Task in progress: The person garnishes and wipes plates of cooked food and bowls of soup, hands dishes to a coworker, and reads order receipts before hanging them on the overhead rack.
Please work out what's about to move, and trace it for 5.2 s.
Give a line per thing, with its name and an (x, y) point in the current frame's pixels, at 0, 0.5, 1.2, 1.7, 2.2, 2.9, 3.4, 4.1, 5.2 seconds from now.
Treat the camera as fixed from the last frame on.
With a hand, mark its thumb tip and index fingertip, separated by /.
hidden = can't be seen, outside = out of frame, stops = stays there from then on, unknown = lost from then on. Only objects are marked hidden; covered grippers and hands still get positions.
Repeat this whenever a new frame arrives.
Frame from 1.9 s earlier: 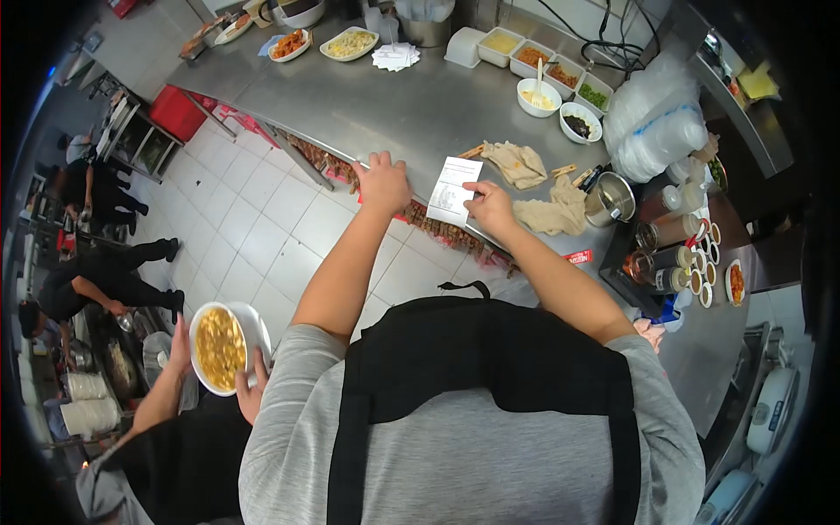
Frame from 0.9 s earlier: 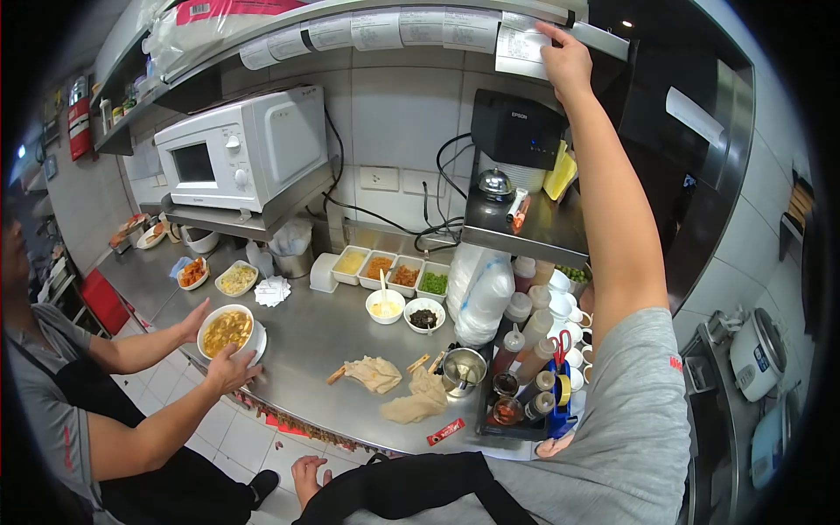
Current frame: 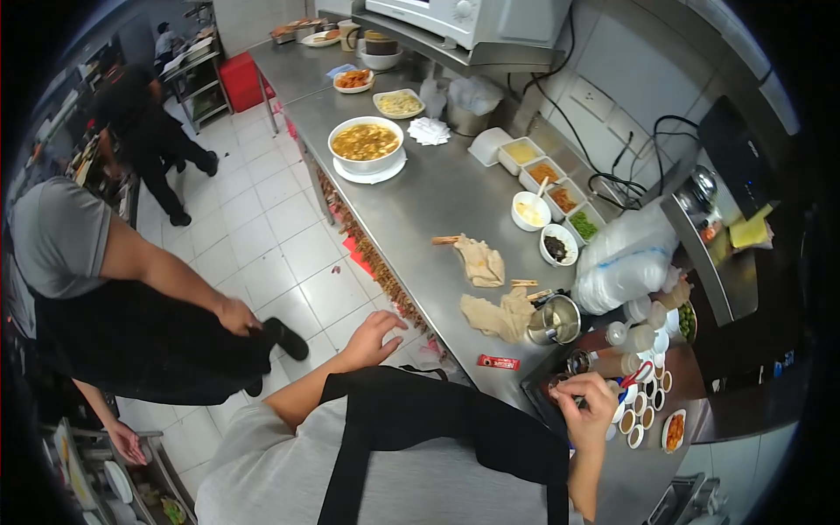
white bowl of yellow-brown soup on a saucer: (365, 143) (365, 143) (369, 143) (419, 169) (442, 183) stops
squeeze bottle of brown sauce: (610, 366) (610, 366) (610, 366) (610, 366) (610, 366) (610, 366) (627, 358) (499, 209) (502, 206)
left hand: (399, 340)/(404, 327) (314, 157)/(318, 157) (338, 131)/(345, 133) (388, 151)/(395, 150) (411, 160)/(418, 160) (403, 185)/(408, 156) (411, 203)/(405, 153) (390, 198)/(382, 146) (386, 193)/(386, 150)
right hand: (556, 391)/(565, 390) (450, 264)/(440, 251) (394, 152)/(404, 154) (459, 215)/(471, 208) (488, 178)/(490, 178) (541, 229)/(548, 223) (605, 321)/(630, 339) (482, 198)/(489, 176) (510, 172)/(529, 172)

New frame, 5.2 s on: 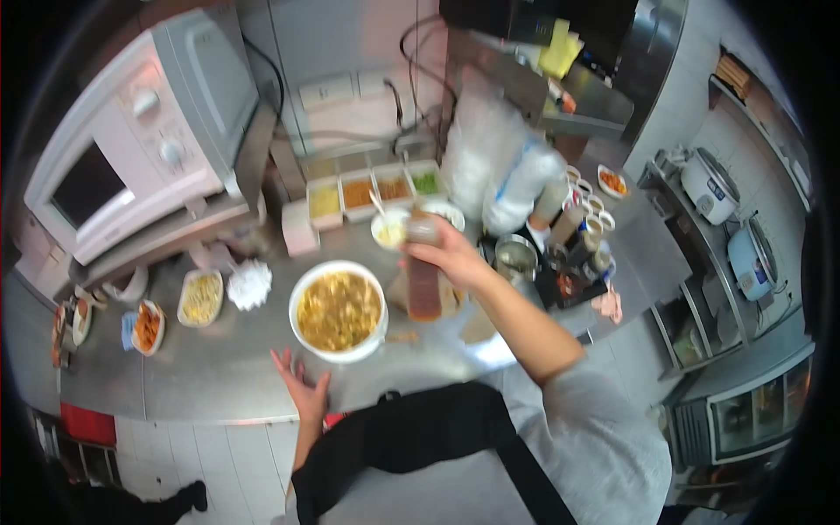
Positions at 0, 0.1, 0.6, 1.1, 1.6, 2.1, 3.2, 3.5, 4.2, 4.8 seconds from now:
white bowl of yellow-brown soup on a saucer: (337, 311) (337, 311) (337, 311) (337, 311) (337, 311) (340, 311) (628, 358) (664, 321) (656, 253) (639, 227)
squeeze bottle of brown sauce: (423, 269) (472, 240) (556, 205) (547, 228) stops
left hand: (328, 375)/(273, 353) (326, 375)/(272, 353) (321, 374)/(272, 355) (311, 370)/(268, 355) (308, 371)/(268, 356) (287, 312)/(294, 302) (606, 355)/(592, 343) (650, 310)/(642, 301) (646, 246)/(636, 239) (642, 322)/(640, 323)
right hand: (411, 246)/(410, 223) (478, 220)/(485, 190) (545, 206)/(569, 198) (454, 256)/(456, 240) (413, 314)/(405, 304) (384, 284)/(370, 290) (662, 334)/(643, 334) (688, 314)/(673, 316) (670, 250)/(659, 254) (650, 214)/(639, 218)

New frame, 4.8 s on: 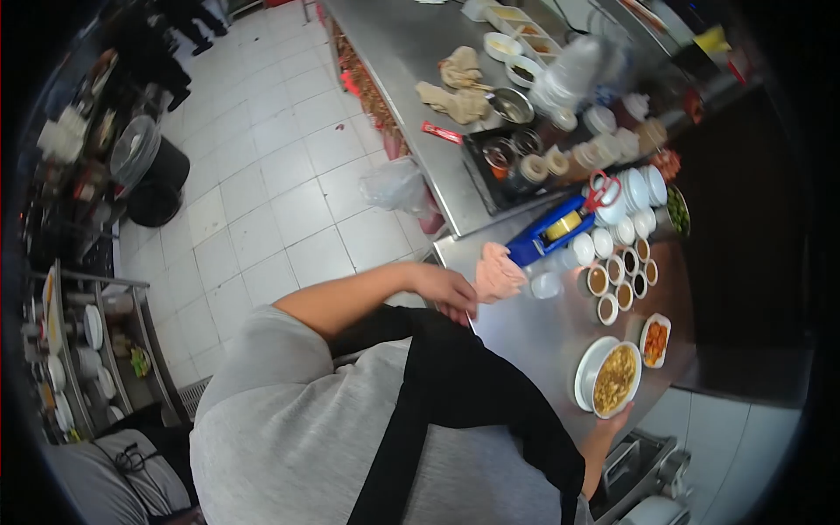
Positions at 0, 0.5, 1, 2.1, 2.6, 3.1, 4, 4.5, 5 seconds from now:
left hand: (473, 308)/(472, 320) (377, 138)/(381, 139) (374, 142)/(376, 147) (560, 338)/(586, 311) (505, 334)/(526, 324) (508, 331)/(522, 319) stops
right hand: (632, 401)/(623, 388) (602, 437)/(603, 439) (569, 464)/(568, 464) (599, 370)/(624, 347) (628, 446)/(622, 445) (618, 424)/(617, 425) stops

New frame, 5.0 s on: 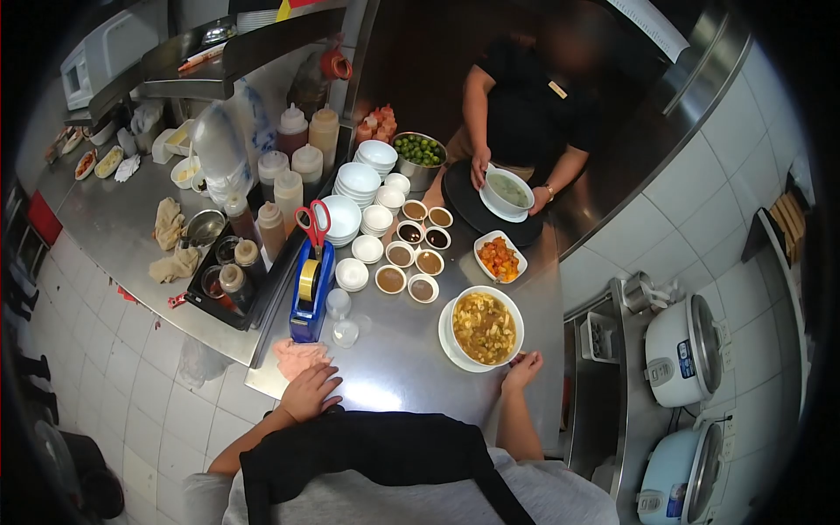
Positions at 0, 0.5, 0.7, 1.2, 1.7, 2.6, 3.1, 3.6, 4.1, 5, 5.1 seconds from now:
white bowl of pale green soup on a saucer: (508, 192) (508, 192) (508, 192) (508, 192) (508, 192) (508, 192) (508, 192) (570, 294) (560, 294) stops
right hand: (535, 353)/(534, 350) (535, 352)/(534, 350) (535, 352)/(533, 350) (536, 353)/(534, 351) (546, 362)/(541, 359) (565, 373)/(562, 372) (551, 344)/(556, 344) (546, 329)/(547, 328) stops

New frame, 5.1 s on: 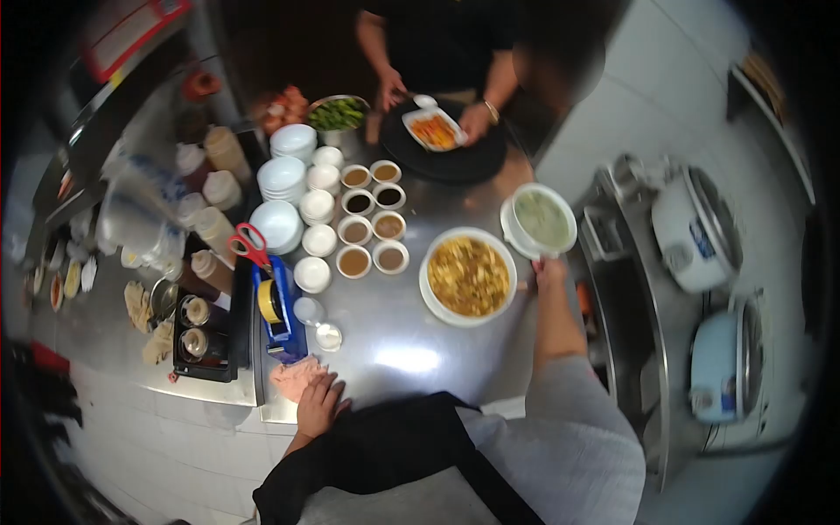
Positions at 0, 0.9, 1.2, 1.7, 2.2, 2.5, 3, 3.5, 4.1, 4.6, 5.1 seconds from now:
white bowl of pale green soup on a saucer: (541, 220) (572, 317) (548, 361) (444, 387) (396, 359) stops
metal tongs: hidden hidden hidden (163, 306) (163, 306) (162, 308) (146, 314) (225, 379) (380, 453) (453, 362) (428, 342)
left hand: (348, 402)/(341, 384) (353, 404)/(347, 387) (351, 411)/(346, 389) (298, 446)/(293, 430) (167, 377)/(148, 363) (144, 322)/(142, 312) (113, 327)/(109, 323) (251, 466)/(251, 460) (260, 445)/(261, 440) (170, 371)/(152, 372) unknown
right hand: (545, 249)/(547, 251) (570, 352)/(577, 340) (547, 394)/(557, 379) (463, 416)/(475, 401) (424, 390)/(434, 375) (440, 401)/(470, 381) (402, 440)/(410, 418) (247, 444)/(237, 431) (371, 471)/(362, 470) (450, 391)/(462, 376) (425, 365)/(434, 351)

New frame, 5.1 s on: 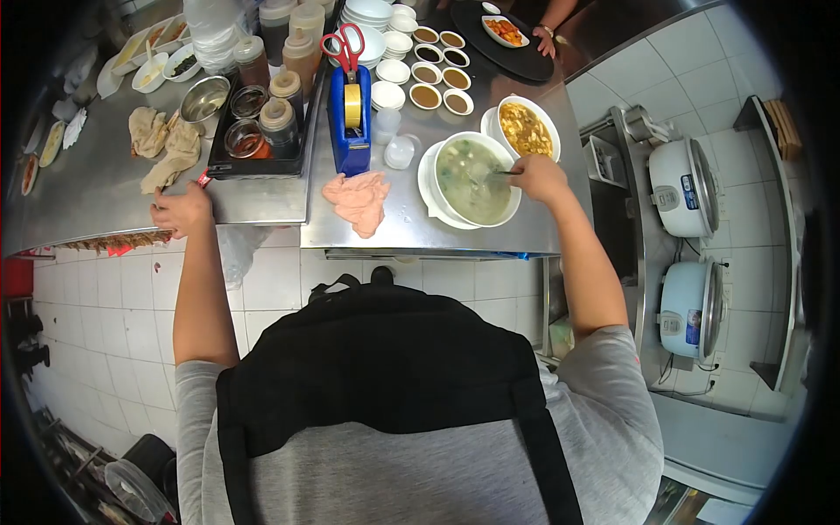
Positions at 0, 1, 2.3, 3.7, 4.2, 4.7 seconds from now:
white bowl of pale green soup on a saucer: (474, 181) (474, 181) (474, 181) (478, 193) (494, 338) outside
metal tongs: (499, 173) (497, 179) (502, 174) (530, 199) (540, 390) outside
right hand: (510, 183)/(515, 175) (504, 188)/(515, 181) (522, 184)/(527, 176) (532, 219)/(525, 216) (530, 413)/(528, 401) outside

